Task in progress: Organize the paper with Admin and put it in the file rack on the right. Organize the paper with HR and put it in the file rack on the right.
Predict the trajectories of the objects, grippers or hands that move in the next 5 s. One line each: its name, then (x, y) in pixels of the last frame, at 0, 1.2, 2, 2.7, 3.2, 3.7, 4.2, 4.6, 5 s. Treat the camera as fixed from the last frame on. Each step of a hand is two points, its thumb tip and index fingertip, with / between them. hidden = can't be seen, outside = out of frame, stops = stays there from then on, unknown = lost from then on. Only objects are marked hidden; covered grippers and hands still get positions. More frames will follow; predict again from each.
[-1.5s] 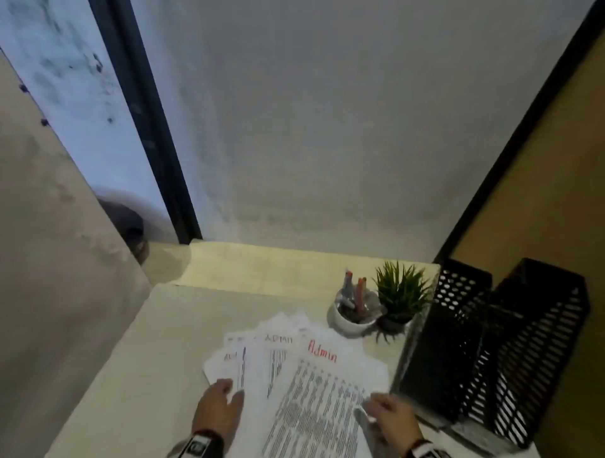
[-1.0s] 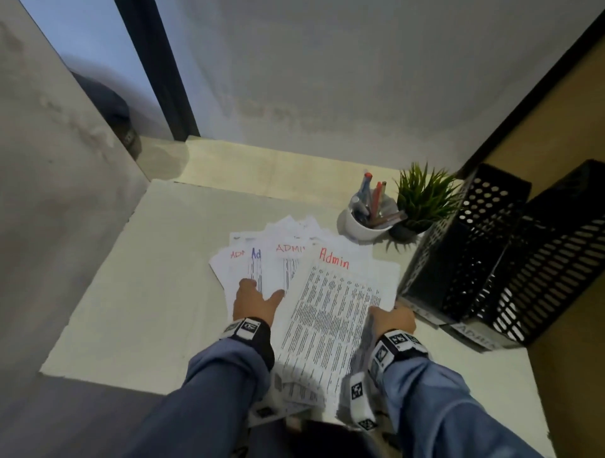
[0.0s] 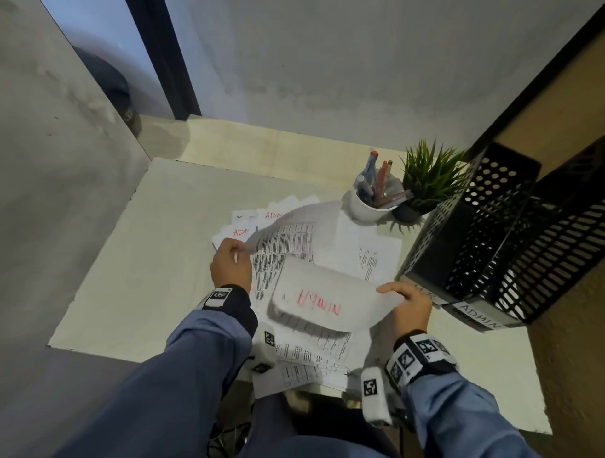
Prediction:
bundle of Admin papers: (317, 297) (318, 301) (339, 266) (442, 213) outside outside (564, 233) (553, 262) (553, 262)
bundle of HR papers: hidden hidden hidden hidden (358, 288) (358, 288) (358, 288) (358, 288) (335, 293)
left hand: (239, 254)/(247, 250) (266, 260)/(271, 259) (309, 237)/(303, 229) (395, 221)/(383, 243) (589, 241)/outside (556, 282)/(540, 269) (601, 289)/(555, 256) (330, 257)/(315, 247) (300, 289)/(284, 269)
right hand: (391, 304)/(377, 290) (371, 306)/(369, 300) (380, 250)/(378, 245) (476, 259)/(473, 239) (564, 264)/(550, 274) (569, 283)/(566, 284) (568, 280)/(564, 267) (510, 252)/(501, 233) (381, 309)/(378, 306)

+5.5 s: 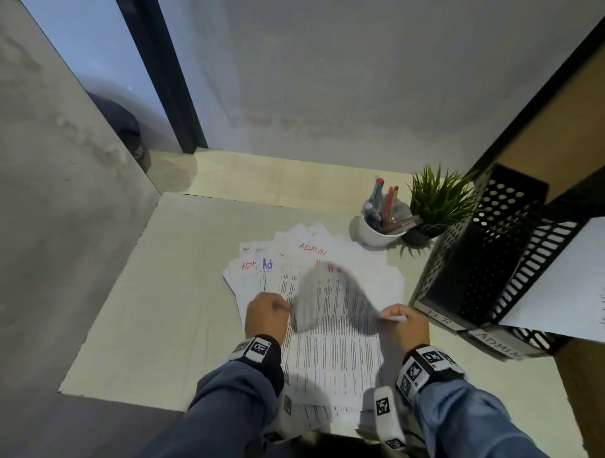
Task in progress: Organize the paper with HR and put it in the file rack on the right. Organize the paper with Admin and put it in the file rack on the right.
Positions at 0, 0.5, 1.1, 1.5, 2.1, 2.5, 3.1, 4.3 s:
bundle of HR papers: (336, 321) (332, 324) (333, 328) (361, 241) (461, 226) (503, 231) (470, 258) (470, 258)
bundle of Admin papers: hidden hidden hidden hidden hidden (364, 283) (364, 283) (325, 339)
left hand: (277, 312)/(290, 309) (279, 299)/(280, 298) (284, 293)/(290, 300) (315, 247)/(312, 236) (429, 215)/(424, 217) (492, 220)/(486, 220) (467, 206)/(459, 201) (262, 302)/(258, 294)
right hand: (387, 328)/(382, 313) (387, 332)/(377, 321) (375, 324)/(380, 304) (405, 262)/(418, 249) (449, 293)/(447, 281) (471, 321)/(459, 313) (463, 320)/(452, 312) (390, 338)/(387, 328)

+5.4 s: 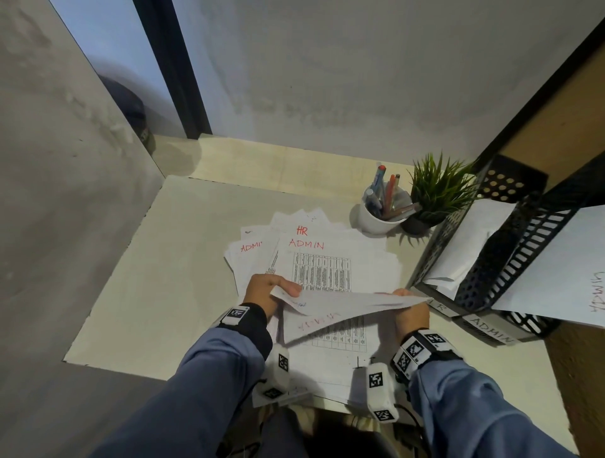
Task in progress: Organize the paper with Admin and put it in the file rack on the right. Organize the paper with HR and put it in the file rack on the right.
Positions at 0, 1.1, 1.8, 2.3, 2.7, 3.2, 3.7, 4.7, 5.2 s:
bundle of Admin papers: (331, 307) (336, 304) (351, 257) (569, 237) outside (579, 246) (569, 262) (566, 268) (566, 268)
bundle of HR papers: (307, 231) (307, 231) (307, 231) (307, 231) (307, 231) (307, 231) (307, 231) (312, 291) (333, 285)
left hand: (287, 301)/(298, 296) (287, 272)/(293, 284) (328, 263)/(322, 279) (523, 240)/(556, 266) (599, 282)/outside (558, 303)/(554, 279) (430, 276)/(451, 275) (280, 284)/(262, 270) (273, 287)/(290, 281)
right hand: (388, 300)/(385, 296) (380, 315)/(385, 302) (374, 293)/(376, 298) outside outside outside outside (348, 301)/(357, 300) (373, 273)/(385, 268)

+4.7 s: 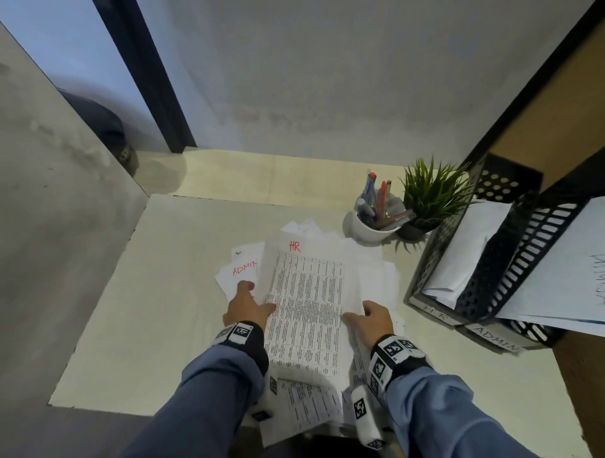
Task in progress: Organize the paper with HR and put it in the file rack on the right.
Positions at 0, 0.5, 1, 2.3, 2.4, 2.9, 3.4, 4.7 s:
bundle of HR papers: (307, 312) (328, 305) (334, 325) (350, 297) (360, 267) (374, 273) (484, 223) (476, 247)
bundle of Admin papers: hidden hidden hidden (332, 381) (332, 381) (332, 381) (332, 381) (350, 349)
left hand: (274, 304)/(255, 289) (267, 309)/(284, 303) (273, 296)/(271, 279) (314, 285)/(309, 283) (323, 286)/(314, 274) (322, 286)/(321, 290) (431, 195)/(438, 210) (302, 287)/(289, 280)
right hand: (346, 317)/(355, 317) (369, 287)/(382, 279) (369, 288)/(364, 300) (381, 291)/(384, 278) (393, 270)/(397, 255) (377, 293)/(380, 290) (437, 272)/(447, 277) (390, 285)/(382, 272)

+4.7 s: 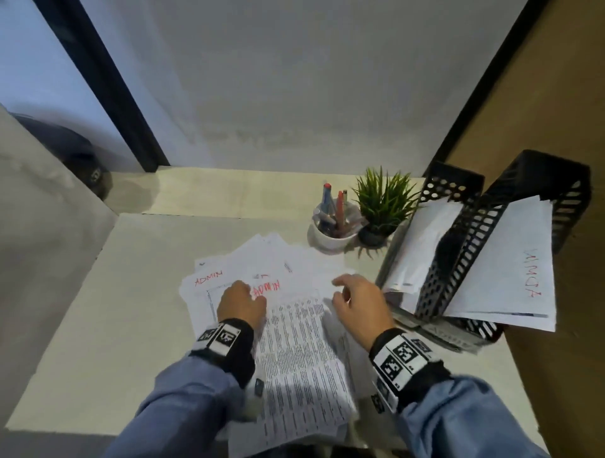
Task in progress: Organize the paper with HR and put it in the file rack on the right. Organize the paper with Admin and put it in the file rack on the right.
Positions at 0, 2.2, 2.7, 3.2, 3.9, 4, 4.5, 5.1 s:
bundle of Admin papers: (298, 354) (287, 362) (275, 349) (283, 333) (305, 264) (311, 261) (289, 285) (350, 272)
left hand: (260, 297)/(249, 290) (212, 323)/(190, 322) (202, 310)/(208, 296) (230, 295)/(241, 297) (282, 348)/(236, 236) (281, 339)/(244, 249) (267, 289)/(245, 275) (301, 278)/(283, 307)

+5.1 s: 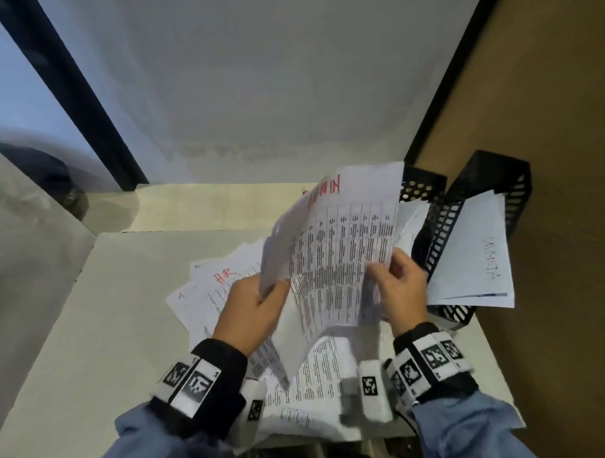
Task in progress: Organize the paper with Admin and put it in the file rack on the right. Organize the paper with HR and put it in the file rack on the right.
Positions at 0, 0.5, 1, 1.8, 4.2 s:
bundle of Admin papers: (331, 264) (515, 200) (503, 217) (481, 253) (481, 253)
bundle of HR papers: (236, 293) (236, 293) (236, 293) (236, 293) (284, 326)
left hand: (287, 277)/(272, 305) (456, 246)/(482, 223) (474, 264)/(482, 232) (299, 309)/(282, 283) (209, 330)/(187, 299)
right hand: (371, 263)/(369, 247) (483, 273)/(483, 272) (512, 243)/(517, 240) (397, 243)/(389, 219) (353, 319)/(340, 312)

